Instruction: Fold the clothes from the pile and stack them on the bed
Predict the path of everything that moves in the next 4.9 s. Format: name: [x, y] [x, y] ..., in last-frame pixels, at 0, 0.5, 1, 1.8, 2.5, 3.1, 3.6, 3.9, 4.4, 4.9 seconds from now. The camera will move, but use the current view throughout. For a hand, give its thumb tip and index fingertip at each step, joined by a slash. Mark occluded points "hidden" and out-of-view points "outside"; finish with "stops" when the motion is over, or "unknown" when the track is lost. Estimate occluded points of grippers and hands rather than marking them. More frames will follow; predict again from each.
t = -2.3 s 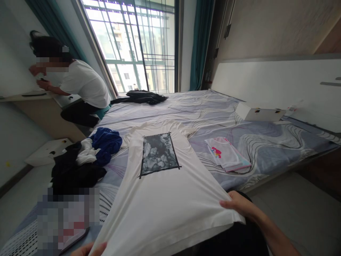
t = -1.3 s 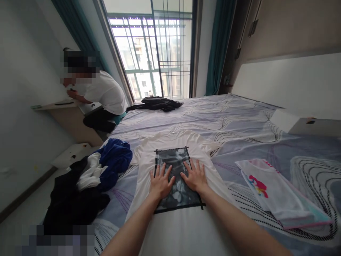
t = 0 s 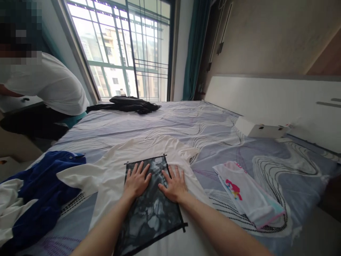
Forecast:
white T-shirt with dark photo print: [152, 210] [153, 206] [152, 208] [152, 205] [153, 207] [154, 207] [153, 209] [153, 210] [148, 197] [145, 196]
right hand: [160, 185]/[164, 170] [191, 150]/[197, 152] [201, 147]/[203, 148] [194, 150]/[197, 158] [191, 149]/[196, 151] [174, 145]/[177, 142] [170, 149]/[173, 143] [165, 152]/[168, 146] [122, 155]/[121, 150] [90, 158]/[92, 160]

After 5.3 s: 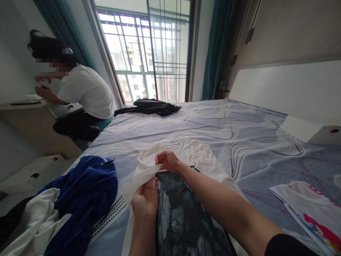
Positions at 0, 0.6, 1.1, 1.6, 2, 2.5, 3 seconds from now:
white T-shirt with dark photo print: [184, 217] [186, 216] [185, 214] [184, 215] [183, 215] [182, 212] [178, 207]
left hand: [144, 182]/[142, 172] [145, 174]/[145, 169] [181, 195]/[181, 195] [146, 193]/[145, 194] [140, 189]/[140, 183] [162, 187]/[156, 178] [163, 189]/[157, 178]
right hand: [155, 153]/[157, 161] [133, 195]/[129, 189] [158, 184]/[155, 189] [146, 161]/[150, 165] [144, 168]/[144, 157] [155, 154]/[156, 151] [129, 161]/[130, 152]

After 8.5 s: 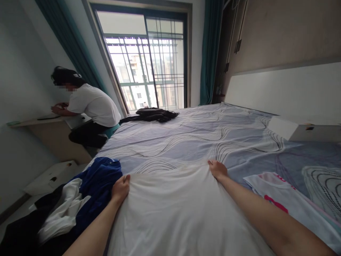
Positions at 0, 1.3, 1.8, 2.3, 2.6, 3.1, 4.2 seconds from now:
white T-shirt with dark photo print: [178, 213] [179, 238] [179, 239] outside [181, 242] stops
left hand: [129, 175]/[130, 182] outside outside outside [173, 232]/[177, 212] [159, 198]/[160, 184] [156, 217]/[154, 200]
right hand: [210, 161]/[211, 165] [232, 249]/[223, 219] outside outside [182, 228]/[180, 204] [174, 195]/[171, 180] [205, 204]/[203, 188]

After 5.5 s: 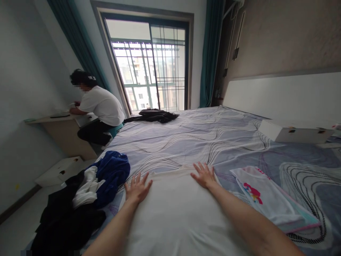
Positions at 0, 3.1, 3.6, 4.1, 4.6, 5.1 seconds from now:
white T-shirt with dark photo print: [178, 217] [183, 252] outside [178, 240] [175, 230] [176, 233]
right hand: [192, 174]/[194, 164] outside outside [217, 195]/[219, 199] [217, 182]/[216, 184] [176, 217]/[176, 198]

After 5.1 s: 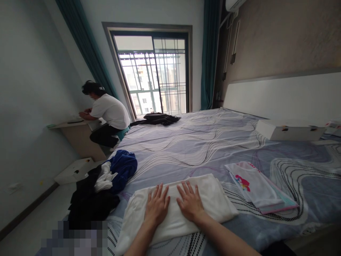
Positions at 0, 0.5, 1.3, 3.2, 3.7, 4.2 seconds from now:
white T-shirt with dark photo print: [176, 208] [176, 208] [176, 208] [200, 194] [198, 199] [195, 205]
left hand: [168, 197]/[168, 186] [141, 200]/[140, 191] [150, 200]/[148, 189] [132, 219]/[133, 209] [166, 200]/[162, 201] [171, 194]/[172, 193]
right hand: [175, 199]/[176, 185] [204, 184]/[205, 175] [206, 186]/[207, 176] [220, 185]/[215, 183] unknown

